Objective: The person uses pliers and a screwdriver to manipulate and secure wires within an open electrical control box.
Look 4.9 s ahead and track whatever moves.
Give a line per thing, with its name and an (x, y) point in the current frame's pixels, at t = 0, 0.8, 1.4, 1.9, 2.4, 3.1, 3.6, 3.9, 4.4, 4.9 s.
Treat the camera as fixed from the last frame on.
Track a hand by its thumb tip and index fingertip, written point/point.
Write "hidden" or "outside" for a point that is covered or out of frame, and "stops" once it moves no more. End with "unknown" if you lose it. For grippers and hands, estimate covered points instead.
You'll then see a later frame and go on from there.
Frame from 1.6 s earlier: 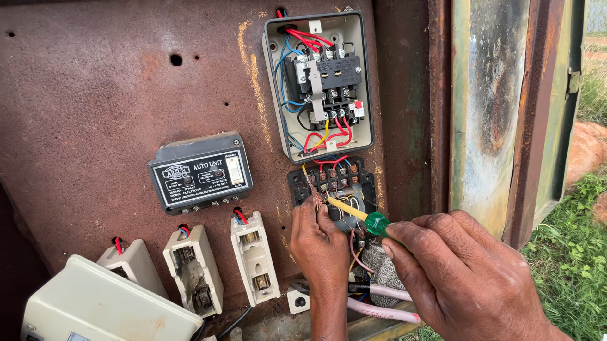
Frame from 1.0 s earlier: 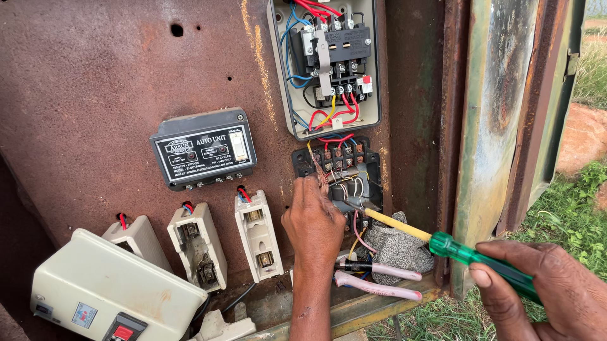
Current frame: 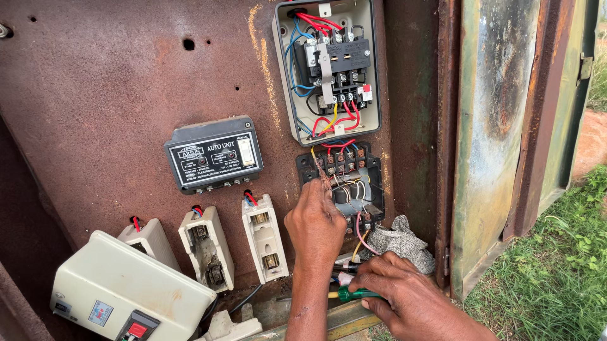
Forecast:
green-handled screwdriver: (343, 295) (343, 294) (349, 292) (348, 290) (329, 290) stops
pink-handled pliers: (347, 274) (344, 268) (335, 268) (361, 256) (418, 290) (359, 240) (329, 246) (314, 242) (330, 269) (337, 263)
left hand: (326, 197)/(325, 187) (327, 208)/(326, 179) (344, 306)/(340, 280) (338, 302)/(340, 282) (335, 251)/(331, 230) (330, 208)/(331, 186) (328, 201)/(330, 189) (331, 200)/(332, 197) (328, 203)/(333, 193) (331, 213)/(338, 193)
right hand: (366, 310)/(354, 288) (348, 283)/(366, 261) (359, 282)/(358, 259) (394, 269)/(393, 248) (429, 278)/(399, 277) (393, 263)/(396, 219) (378, 265)/(381, 213) (362, 255)/(365, 201) (392, 294)/(370, 261) (393, 284)/(375, 263)

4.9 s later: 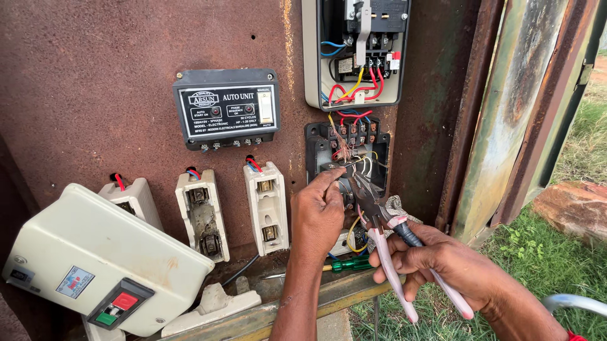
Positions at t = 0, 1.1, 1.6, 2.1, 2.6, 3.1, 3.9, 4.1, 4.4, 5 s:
pink-handled pliers: (387, 229) (402, 221) (396, 214) (392, 206) (387, 222) (385, 233) (399, 245) (384, 233) (381, 219) (403, 235)
left hand: (337, 186)/(345, 167) (339, 194)/(332, 163) (334, 197)/(342, 170) (327, 187)/(340, 173) (327, 187)/(340, 173) (328, 186)/(341, 171) (330, 180)/(337, 171) stops
right hand: (401, 260)/(378, 240) (418, 248)/(392, 229) (417, 240)/(397, 226) (414, 232)/(396, 226) (409, 256)/(384, 244) (417, 260)/(369, 241) (428, 282)/(387, 259) (405, 262)/(381, 247) (389, 252)/(381, 234) (418, 278)/(408, 260)

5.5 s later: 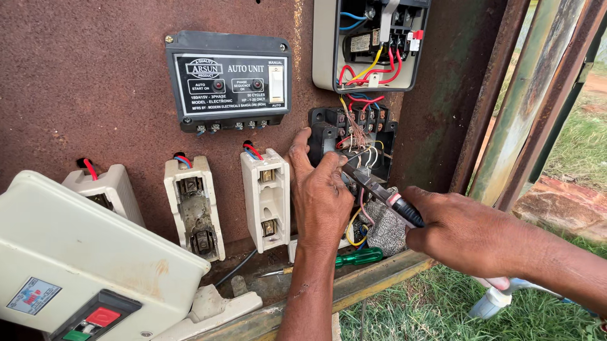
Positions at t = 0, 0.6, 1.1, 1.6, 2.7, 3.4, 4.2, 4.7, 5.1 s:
pink-handled pliers: (395, 201) (414, 222) (409, 213) (391, 211) (388, 211) (406, 224) (405, 221) (403, 214) (393, 209)
right hand: (401, 235)/(404, 191) (437, 246)/(419, 238) (441, 247)/(404, 236) (407, 247)/(381, 239) (407, 257)/(402, 240) (413, 258)/(406, 244) (421, 258)/(385, 236) (417, 251)/(387, 239) (424, 247)/(381, 231)

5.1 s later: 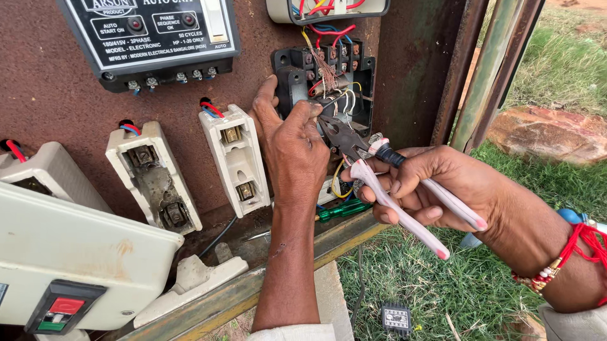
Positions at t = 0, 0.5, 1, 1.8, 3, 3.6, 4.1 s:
pink-handled pliers: (372, 160) (375, 159) (377, 156) (379, 160) (392, 157) (378, 151) (370, 154)
right hand: (406, 196)/(362, 185) (408, 195)/(370, 185) (394, 200)/(386, 190) (388, 195)/(379, 151) (423, 174)/(366, 169) (414, 178)/(373, 177) (396, 190)/(387, 158)

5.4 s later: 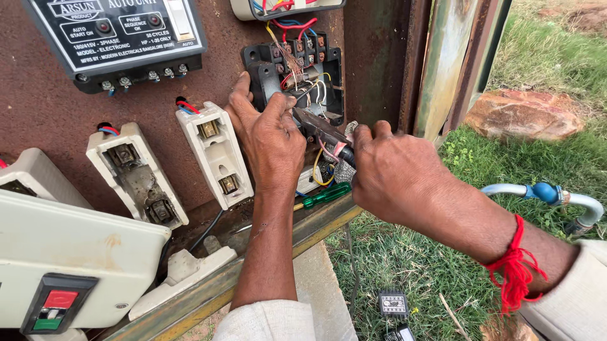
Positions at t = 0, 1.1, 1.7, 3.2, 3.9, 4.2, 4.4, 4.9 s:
right hand: (366, 170)/(375, 142) (365, 171)/(373, 128) (360, 177)/(368, 137) (350, 181)/(324, 178) (354, 186)/(335, 178) (337, 185)/(347, 185) (345, 177)/(349, 163) (351, 174)/(359, 134)

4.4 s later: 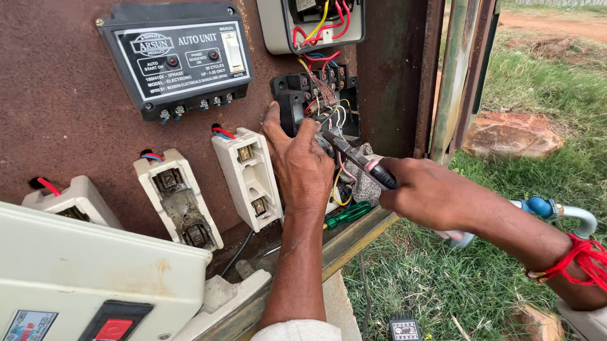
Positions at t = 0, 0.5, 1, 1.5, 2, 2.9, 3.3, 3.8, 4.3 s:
pink-handled pliers: (372, 166) (375, 167) (379, 166) (371, 169) (372, 166) (366, 168) (369, 167) (386, 206) (340, 213)
left hand: (314, 144)/(318, 129) (312, 144)/(317, 127) (308, 143)/(313, 125) (310, 141)/(314, 126) (308, 142)/(314, 127) (309, 140)/(313, 128) (309, 144)/(315, 128) (321, 136)/(314, 116) (312, 116)/(305, 114)
right hand: (384, 194)/(383, 180) (388, 190)/(392, 153) (391, 186)/(394, 145) (385, 202)/(377, 197) (400, 189)/(358, 191) (383, 198)/(375, 200) (377, 198)/(379, 199) (413, 228)/(386, 197) (371, 228)/(331, 211)

